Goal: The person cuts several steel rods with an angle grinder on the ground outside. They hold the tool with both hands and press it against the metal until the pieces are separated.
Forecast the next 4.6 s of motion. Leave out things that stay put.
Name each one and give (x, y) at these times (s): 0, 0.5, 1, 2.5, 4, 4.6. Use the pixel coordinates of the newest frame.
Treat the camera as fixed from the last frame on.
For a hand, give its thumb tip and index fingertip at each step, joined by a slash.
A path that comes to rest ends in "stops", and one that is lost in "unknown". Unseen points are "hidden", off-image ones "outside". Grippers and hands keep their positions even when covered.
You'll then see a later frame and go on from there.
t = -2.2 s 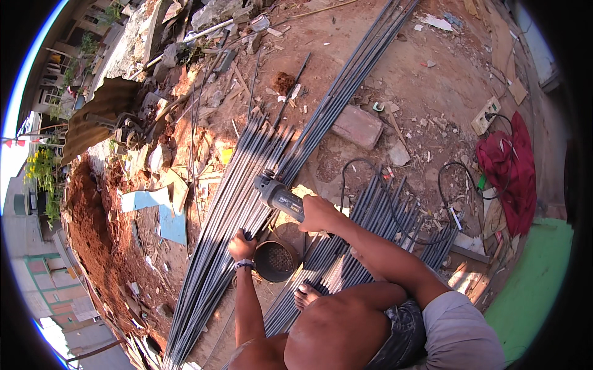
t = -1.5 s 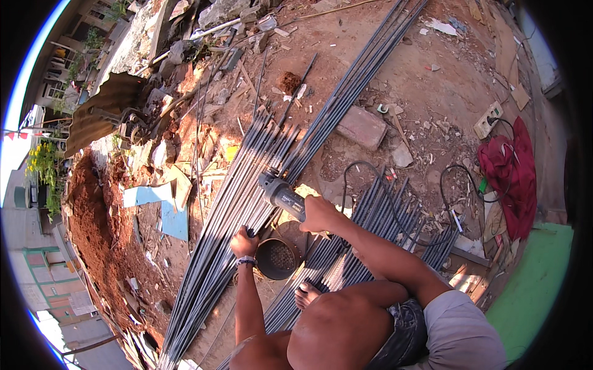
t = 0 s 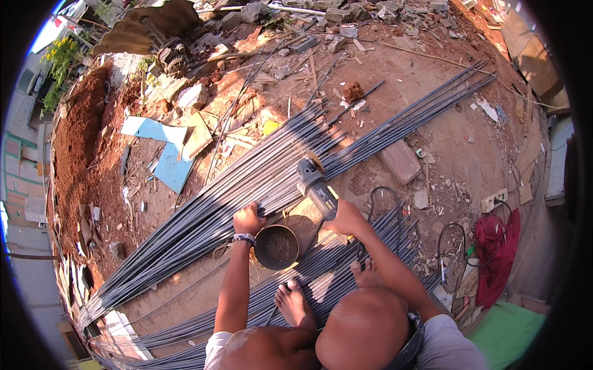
grey and black angle grinder: (319, 190) (376, 172) (347, 183) (310, 185) stops
left hand: (262, 215)/(255, 209) (272, 217)/(263, 209) (274, 219)/(267, 212) (256, 215)/(254, 206) stops
right hand: (326, 226)/(336, 211) (361, 214)/(371, 197) (352, 221)/(357, 199) (314, 215)/(325, 211) (312, 213)/(324, 209) (310, 213)/(322, 206)

